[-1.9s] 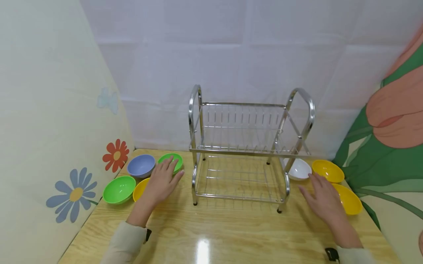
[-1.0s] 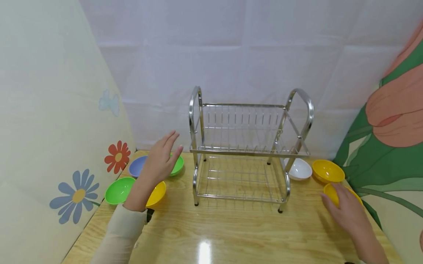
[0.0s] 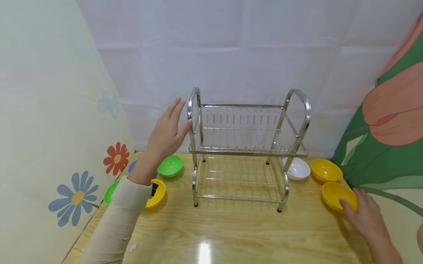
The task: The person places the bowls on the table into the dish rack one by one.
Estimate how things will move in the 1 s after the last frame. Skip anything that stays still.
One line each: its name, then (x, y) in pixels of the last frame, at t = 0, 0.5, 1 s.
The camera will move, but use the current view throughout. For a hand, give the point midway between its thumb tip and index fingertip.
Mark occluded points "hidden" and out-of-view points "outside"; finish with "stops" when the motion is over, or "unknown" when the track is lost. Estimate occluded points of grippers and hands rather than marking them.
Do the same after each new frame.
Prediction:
left hand: (190, 110) (199, 98) (202, 93)

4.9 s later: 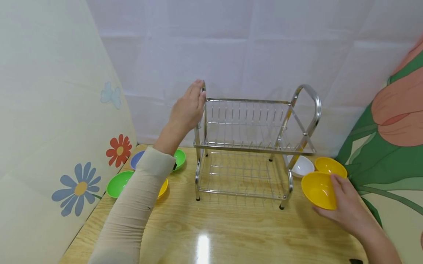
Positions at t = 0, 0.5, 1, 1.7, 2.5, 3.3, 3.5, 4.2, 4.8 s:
yellow plastic bowl: (321, 191) (312, 191) (301, 189) (286, 187) (273, 185) (263, 185) (261, 185) (254, 186) (246, 186)
right hand: (326, 194) (317, 195) (307, 191) (291, 190) (277, 187) (267, 188) (265, 188) (258, 188) (251, 188)

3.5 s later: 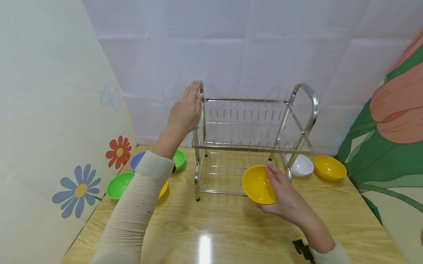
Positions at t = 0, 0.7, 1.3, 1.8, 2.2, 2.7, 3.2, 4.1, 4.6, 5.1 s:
yellow plastic bowl: (260, 185) (253, 185) (246, 185) (242, 185) (240, 186) (237, 187) (236, 189) (232, 194) (230, 196) (228, 197)
left hand: (203, 86) (202, 86) (204, 87) (205, 105) (210, 140) (221, 173) (225, 187) (229, 197) stops
right hand: (265, 187) (257, 187) (250, 187) (246, 188) (245, 189) (242, 189) (241, 191) (235, 197) (233, 198) (232, 199)

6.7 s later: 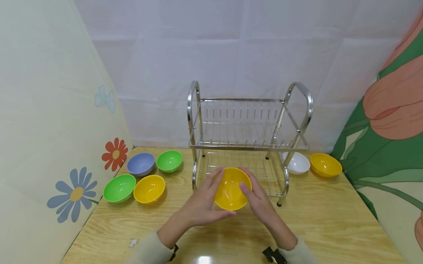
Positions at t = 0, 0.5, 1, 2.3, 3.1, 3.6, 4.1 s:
yellow plastic bowl: (233, 189) (234, 191) (234, 193) (238, 182) (231, 176) (226, 175) (221, 174)
left hand: (232, 192) (234, 193) (233, 196) (192, 156) (194, 106) (205, 92) (205, 89)
right hand: (242, 177) (241, 176) (240, 176) (242, 166) (233, 161) (228, 160) (221, 159)

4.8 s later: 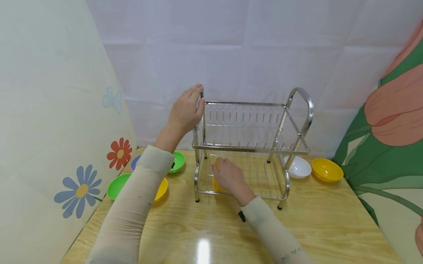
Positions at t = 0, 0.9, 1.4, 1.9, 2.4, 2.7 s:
right hand: (217, 163) (213, 167) (212, 165) (212, 162) (220, 161) (227, 165)

